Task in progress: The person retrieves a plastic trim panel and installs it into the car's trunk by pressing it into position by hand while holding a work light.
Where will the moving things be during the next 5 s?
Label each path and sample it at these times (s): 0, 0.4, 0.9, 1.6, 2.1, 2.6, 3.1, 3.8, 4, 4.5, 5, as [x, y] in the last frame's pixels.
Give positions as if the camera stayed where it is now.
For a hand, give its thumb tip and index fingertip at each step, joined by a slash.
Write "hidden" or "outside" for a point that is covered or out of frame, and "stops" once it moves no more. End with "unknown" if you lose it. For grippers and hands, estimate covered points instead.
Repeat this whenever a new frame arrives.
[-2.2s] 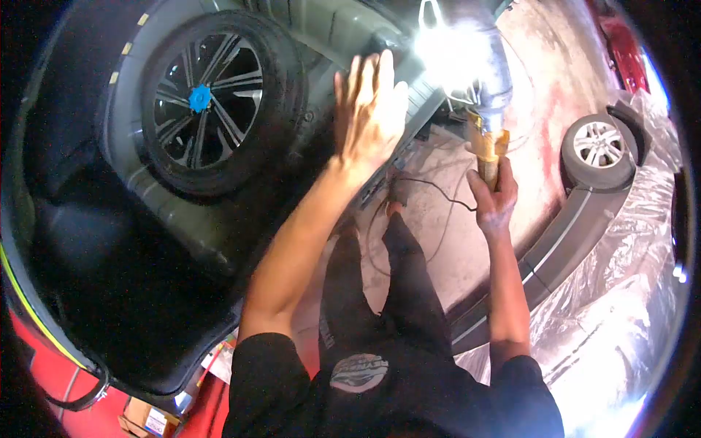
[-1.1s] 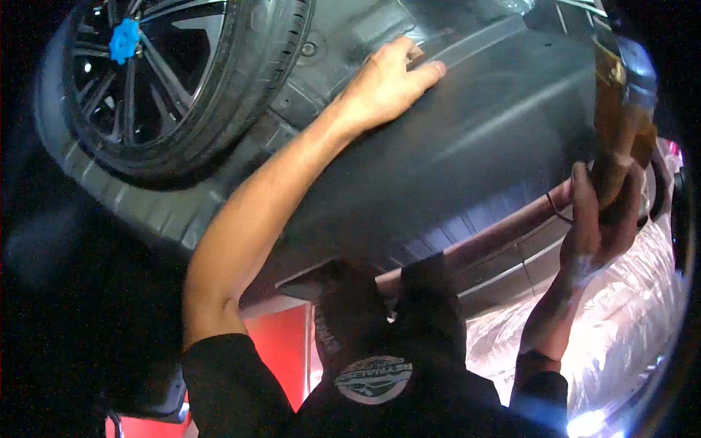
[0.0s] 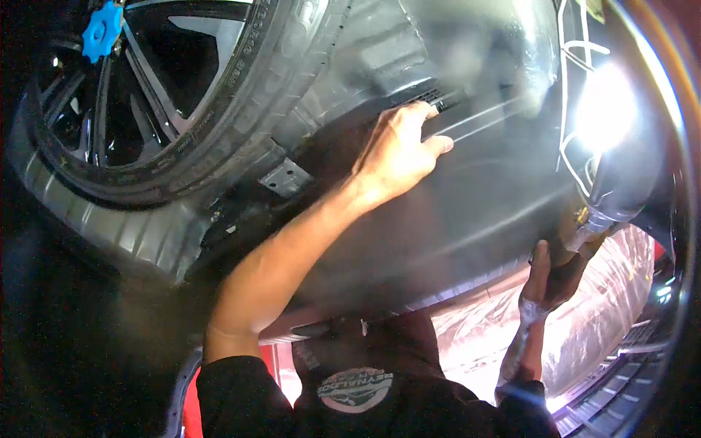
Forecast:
caged work light with yellow handle: [608, 170] [605, 169] [619, 178] [613, 167] [628, 171] [647, 176] [630, 154] [593, 141] [605, 138] [610, 145] [596, 142]
long dark plastic trim panel: [383, 235] [379, 237] [388, 235] [390, 236] [388, 241] [401, 232] [407, 235] [447, 222] [454, 213] [461, 219] [462, 220]
left hand: [449, 140]/[433, 115] [445, 138]/[425, 121] [453, 138]/[432, 114] [454, 139]/[436, 115] [447, 142]/[435, 110] [447, 138]/[439, 103] [478, 132]/[486, 94] [508, 119]/[517, 86] [503, 114]/[510, 85] [505, 116]/[515, 86] [503, 118]/[501, 99]
right hand: [540, 246]/[579, 228] [544, 238]/[591, 218] [547, 239]/[577, 220] [549, 241]/[575, 223] [551, 240]/[583, 217] [571, 232]/[589, 224] [575, 225]/[608, 202] [617, 219]/[633, 191] [618, 214]/[631, 187] [621, 206]/[629, 181] [624, 206]/[628, 183]

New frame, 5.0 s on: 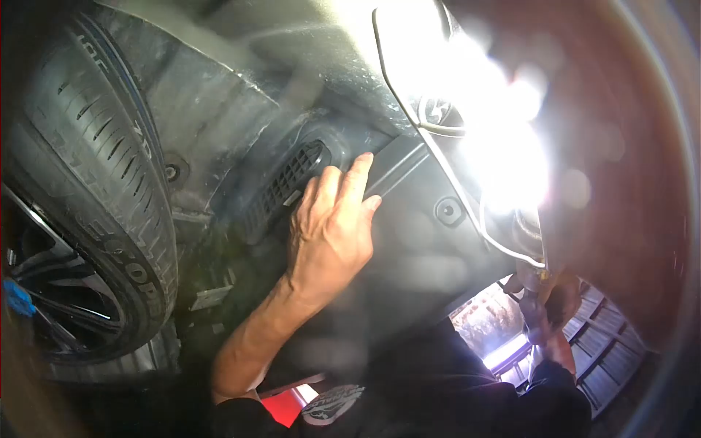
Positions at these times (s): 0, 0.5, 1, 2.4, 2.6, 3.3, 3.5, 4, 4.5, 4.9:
caged work light with yellow handle: [506, 181] [539, 178] [534, 166] [586, 178] [583, 179] [559, 174] [576, 193] [586, 180] [601, 174] [602, 189]
long dark plastic trim panel: [356, 296] [352, 302] [356, 301] [328, 316] [294, 300] [303, 322] [306, 340] [278, 278] [276, 270] [285, 277]
left hand: [369, 204]/[363, 181] [372, 198]/[363, 165] [372, 202]/[361, 169] [324, 195]/[298, 162] [217, 172]/[195, 153] [188, 255]/[143, 183] [394, 403]/[407, 382] [461, 263]/[435, 210] [452, 249]/[436, 215] [452, 210]/[443, 192]
right hand: [530, 277]/[549, 225] [529, 286]/[546, 231] [537, 287]/[549, 228] [564, 309]/[567, 256] [561, 303]/[565, 254] [531, 280]/[545, 233] [544, 283]/[551, 232] [550, 268]/[558, 228] [555, 270]/[567, 228] [559, 273]/[566, 231]

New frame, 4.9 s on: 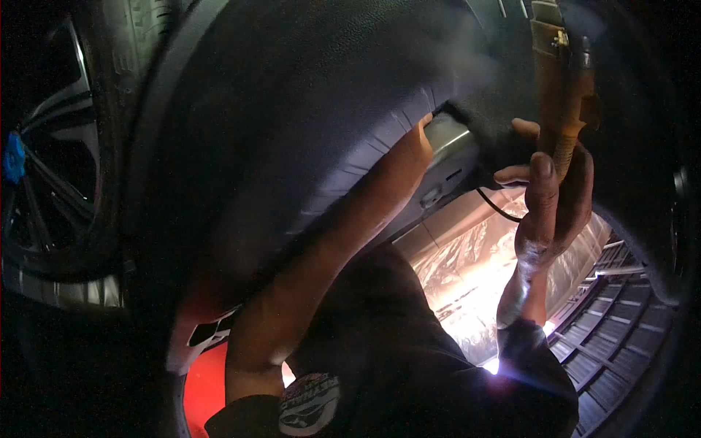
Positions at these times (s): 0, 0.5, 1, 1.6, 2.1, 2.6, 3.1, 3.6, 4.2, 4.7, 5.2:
caged work light with yellow handle: [564, 60] [564, 71] [555, 60] [541, 51] [533, 40] [521, 35] [517, 34] [521, 78] [523, 82] [511, 128] [510, 168]
long dark plastic trim panel: [257, 164] [268, 169] [257, 153] [258, 149] [235, 139] [241, 143] [238, 142] [294, 139] [241, 194] [316, 188] [367, 225]
left hand: [429, 111]/[421, 99] [420, 99]/[407, 94] [432, 126]/[409, 118] [417, 132]/[408, 128] [465, 173]/[451, 113] [443, 184]/[416, 134] [450, 176]/[428, 118] [456, 173]/[434, 115] [441, 188]/[415, 126] [443, 157]/[435, 112] [473, 167]/[459, 136]
right hand: [550, 154]/[549, 123] [549, 156]/[549, 123] [540, 155]/[541, 126] [520, 157]/[527, 128] [517, 151]/[525, 121] [511, 145]/[522, 117] [508, 141]/[517, 115] [515, 149]/[525, 124] [511, 139]/[514, 120] [498, 125]/[503, 118] [507, 140]/[513, 136]

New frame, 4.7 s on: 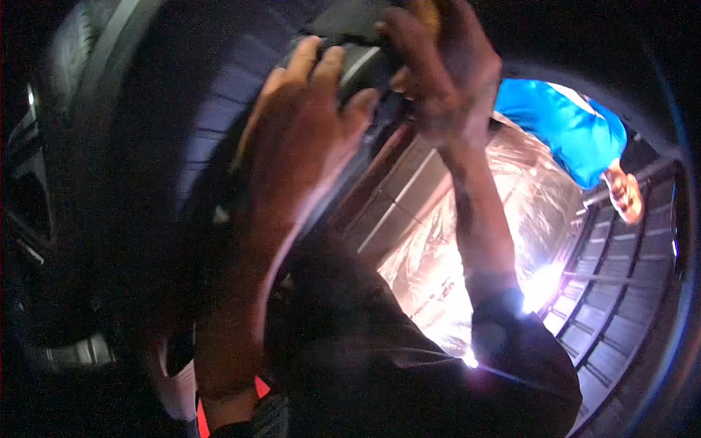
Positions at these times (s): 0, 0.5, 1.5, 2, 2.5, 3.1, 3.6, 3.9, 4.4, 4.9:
caged work light with yellow handle: [427, 16] [453, 77] [473, 152] [503, 147] [537, 171] [560, 208] [614, 282] [583, 343] [605, 303] [599, 269]
long dark plastic trim panel: [159, 164] [258, 199] [247, 149] [247, 149] [177, 299] [115, 241] [28, 274] hidden hidden hidden
left hand: [361, 93]/[333, 45] [408, 98]/[381, 70] [441, 22]/outside [510, 32]/outside [280, 282]/[268, 290] [172, 305]/[52, 299] unknown
right hand: [405, 14]/[414, 12] [433, 40]/[440, 34] [484, 219]/[489, 190] [508, 214]/[504, 194] [528, 232]/[520, 211] [527, 282]/[513, 263] [561, 333]/[573, 299] [548, 347]/[568, 314] [558, 343]/[568, 306] [555, 327]/[558, 286]

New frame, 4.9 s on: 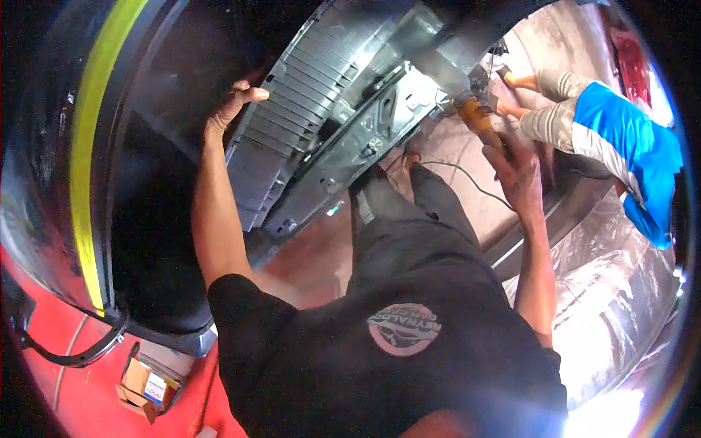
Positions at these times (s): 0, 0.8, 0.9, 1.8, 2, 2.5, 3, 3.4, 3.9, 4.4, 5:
caged work light with yellow handle: [460, 93] [462, 88] [457, 83] [392, 137] [402, 129] [364, 175] [393, 160] [409, 147] [453, 128] [469, 130] [501, 152]
long dark plastic trim panel: [298, 104] [300, 114] [298, 112] [278, 142] [278, 142] [265, 143] [286, 107] [302, 113] [354, 101] [371, 126] [370, 130]
left hand: [266, 90]/[273, 71] [254, 99]/[260, 92] [260, 94]/[266, 86] [263, 96]/[258, 67] [268, 98]/[266, 64] [245, 90]/[240, 59] [265, 83]/[260, 48] [298, 108]/[288, 72] [344, 135]/[339, 91] [366, 154]/[364, 114] [370, 158]/[363, 112]
right hand: [488, 150]/[494, 137] [492, 138]/[495, 127] [488, 135]/[490, 130] [443, 179]/[448, 163] [451, 175]/[455, 159] [421, 210]/[419, 186] [441, 205]/[443, 184] [457, 195]/[459, 180] [486, 196]/[490, 176] [487, 201]/[495, 185] [514, 210]/[518, 194]

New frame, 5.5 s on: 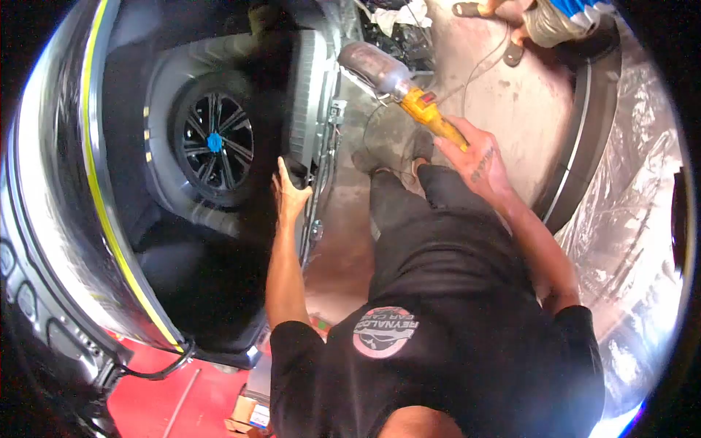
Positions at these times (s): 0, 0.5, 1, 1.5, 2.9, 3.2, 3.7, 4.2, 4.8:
caged work light with yellow handle: [396, 88] [424, 92] [414, 101] [383, 127] [349, 160] [351, 167] [352, 162] [372, 142] [390, 121]
long dark plastic trim panel: [301, 170] [299, 154] [296, 148] [297, 152] [290, 186] [291, 180] [294, 183] [293, 149] [307, 136]
left hand: [309, 189]/[277, 158] [314, 183]/[279, 153] [315, 176]/[284, 146] [315, 180]/[283, 151] [303, 195]/[271, 163] [306, 196]/[274, 159] [309, 199]/[278, 165] [322, 191]/[286, 159] [315, 144]/[289, 129]
right hand: [441, 143]/[445, 124] [455, 146]/[459, 126] [437, 151]/[438, 133] [408, 177]/[411, 159] [391, 195]/[384, 176] [394, 201]/[387, 184] [393, 198]/[388, 182] [401, 184]/[400, 167] [417, 167]/[417, 150]

